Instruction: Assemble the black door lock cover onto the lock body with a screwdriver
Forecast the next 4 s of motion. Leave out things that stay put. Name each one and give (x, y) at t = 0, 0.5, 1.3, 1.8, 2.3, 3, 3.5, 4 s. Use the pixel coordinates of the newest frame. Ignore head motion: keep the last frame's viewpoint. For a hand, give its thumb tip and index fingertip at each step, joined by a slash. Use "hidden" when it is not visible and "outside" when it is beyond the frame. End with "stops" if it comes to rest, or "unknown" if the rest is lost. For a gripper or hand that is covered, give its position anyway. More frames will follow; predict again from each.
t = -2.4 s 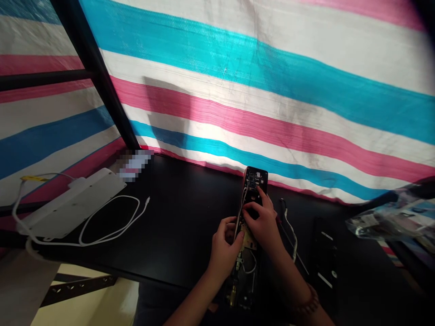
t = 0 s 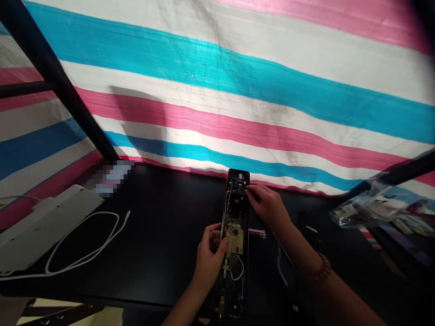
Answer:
black lock cover plate: (313, 246) (313, 246) (313, 246) (313, 246) (313, 246) (313, 246) (313, 246) (332, 280)
white wrapped cable: (279, 249) (265, 249) (264, 249) (261, 254) (259, 246) (258, 240) (245, 230) (228, 218)
left hand: (227, 236)/(223, 226) (228, 239)/(223, 227) (226, 239)/(225, 230) (227, 240)/(226, 230) (226, 240)/(228, 235) (224, 249)/(218, 234) unknown
right hand: (248, 193)/(242, 190) (245, 194)/(244, 200) (242, 193)/(242, 199) (243, 195)/(242, 199) (242, 194)/(240, 200) (257, 246)/(255, 230) outside/(344, 307) (297, 299)/(310, 279)

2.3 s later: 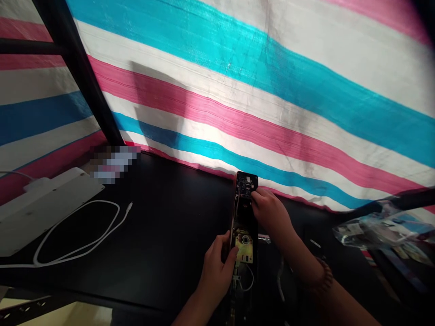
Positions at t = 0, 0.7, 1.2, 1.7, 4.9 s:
black lock cover plate: (315, 254) (315, 254) (315, 254) (340, 302) hidden
white wrapped cable: (281, 263) (266, 250) (254, 240) (236, 224) (272, 252)
left hand: (235, 247)/(236, 241) (234, 258)/(229, 240) unknown
right hand: (254, 199)/(251, 206) (271, 259)/(266, 240) outside (298, 314)/(312, 294) unknown

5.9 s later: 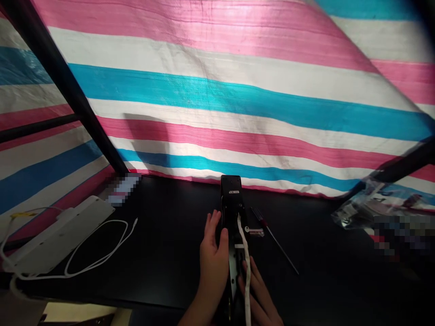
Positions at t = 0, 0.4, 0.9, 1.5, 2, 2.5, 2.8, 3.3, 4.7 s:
left hand: (226, 227)/(221, 213) (226, 227)/(222, 213) (227, 230)/(221, 211) (229, 230)/(228, 215) (230, 234)/(222, 212) (230, 232)/(223, 213) (230, 238)/(223, 215) (229, 237)/(224, 217) (228, 242)/(223, 220)
right hand: (245, 303)/(237, 283) (241, 302)/(230, 270) (243, 298)/(228, 271) outside/(246, 293) (250, 320)/(244, 311) (249, 319)/(242, 305) (248, 319)/(248, 295) (248, 325)/(256, 292) (251, 257)/(254, 236)

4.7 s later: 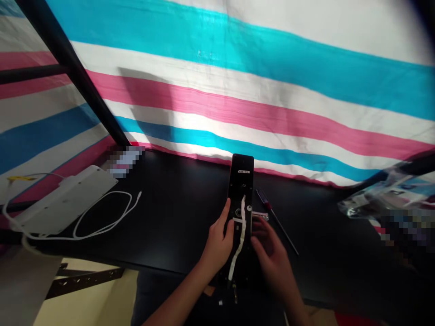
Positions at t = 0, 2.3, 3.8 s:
purple-handled screwdriver: (275, 217) hidden (312, 249)
small screw: hidden (214, 199) (235, 222)
left hand: (232, 221)/(229, 199) (212, 200)/(214, 200) (232, 220)/(236, 224)

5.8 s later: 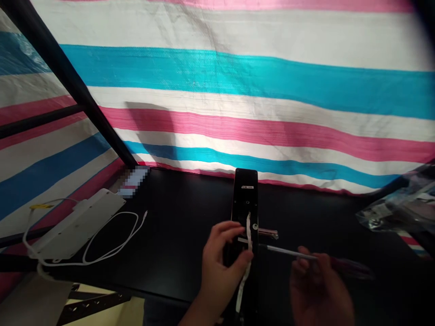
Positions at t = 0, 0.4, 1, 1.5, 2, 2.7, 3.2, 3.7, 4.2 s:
purple-handled screwdriver: (319, 260) (332, 177) (308, 164) (294, 152) (284, 148) (284, 149) (289, 152) (283, 149) (286, 148)
small screw: (260, 245) (256, 174) (255, 173) (256, 172) hidden hidden hidden hidden hidden
left hand: (248, 247)/(243, 229) (237, 225)/(233, 209) (236, 224)/(232, 209) (236, 225)/(232, 209) (235, 225)/(231, 209) (234, 225)/(232, 208) (233, 224)/(233, 210) (233, 224)/(232, 210) (231, 208)/(232, 204)
right hand: (316, 253)/(314, 257) (303, 171)/(298, 174) (284, 163)/(282, 165) (273, 160)/(273, 161) (264, 162)/(263, 159) (264, 162)/(261, 163) (264, 162)/(268, 165) (261, 164)/(261, 166) (262, 162)/(262, 164)

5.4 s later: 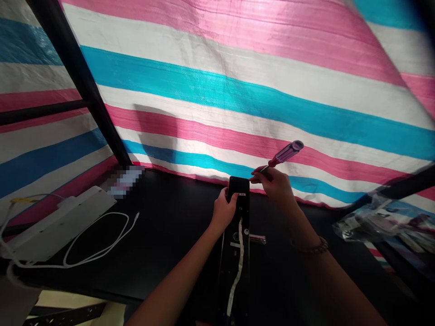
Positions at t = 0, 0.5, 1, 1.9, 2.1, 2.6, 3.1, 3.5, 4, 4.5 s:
purple-handled screwdriver: (275, 161) (271, 162) (275, 164) (329, 279) (316, 293) (300, 277) (282, 270) (303, 267) (287, 257) (281, 251)
small screw: hidden hidden hidden hidden (223, 247) (225, 264) (236, 262) (236, 244) (231, 224) (227, 223)
left hand: (235, 193)/(232, 188) (235, 193)/(232, 188) (236, 193)/(232, 189) (200, 220)/(202, 221) (216, 241)/(218, 243) (223, 263)/(222, 266) (236, 264)/(233, 269) (236, 258)/(229, 234) (226, 246)/(224, 238) (225, 248)/(224, 238)
right hand: (254, 172)/(255, 172) (252, 173)/(252, 174) (253, 173)/(255, 176) (296, 262)/(288, 259) (282, 273)/(275, 271) (272, 268)/(263, 270) (273, 267)/(263, 266) (279, 256)/(270, 255) (251, 241)/(246, 237) (244, 235)/(239, 234)

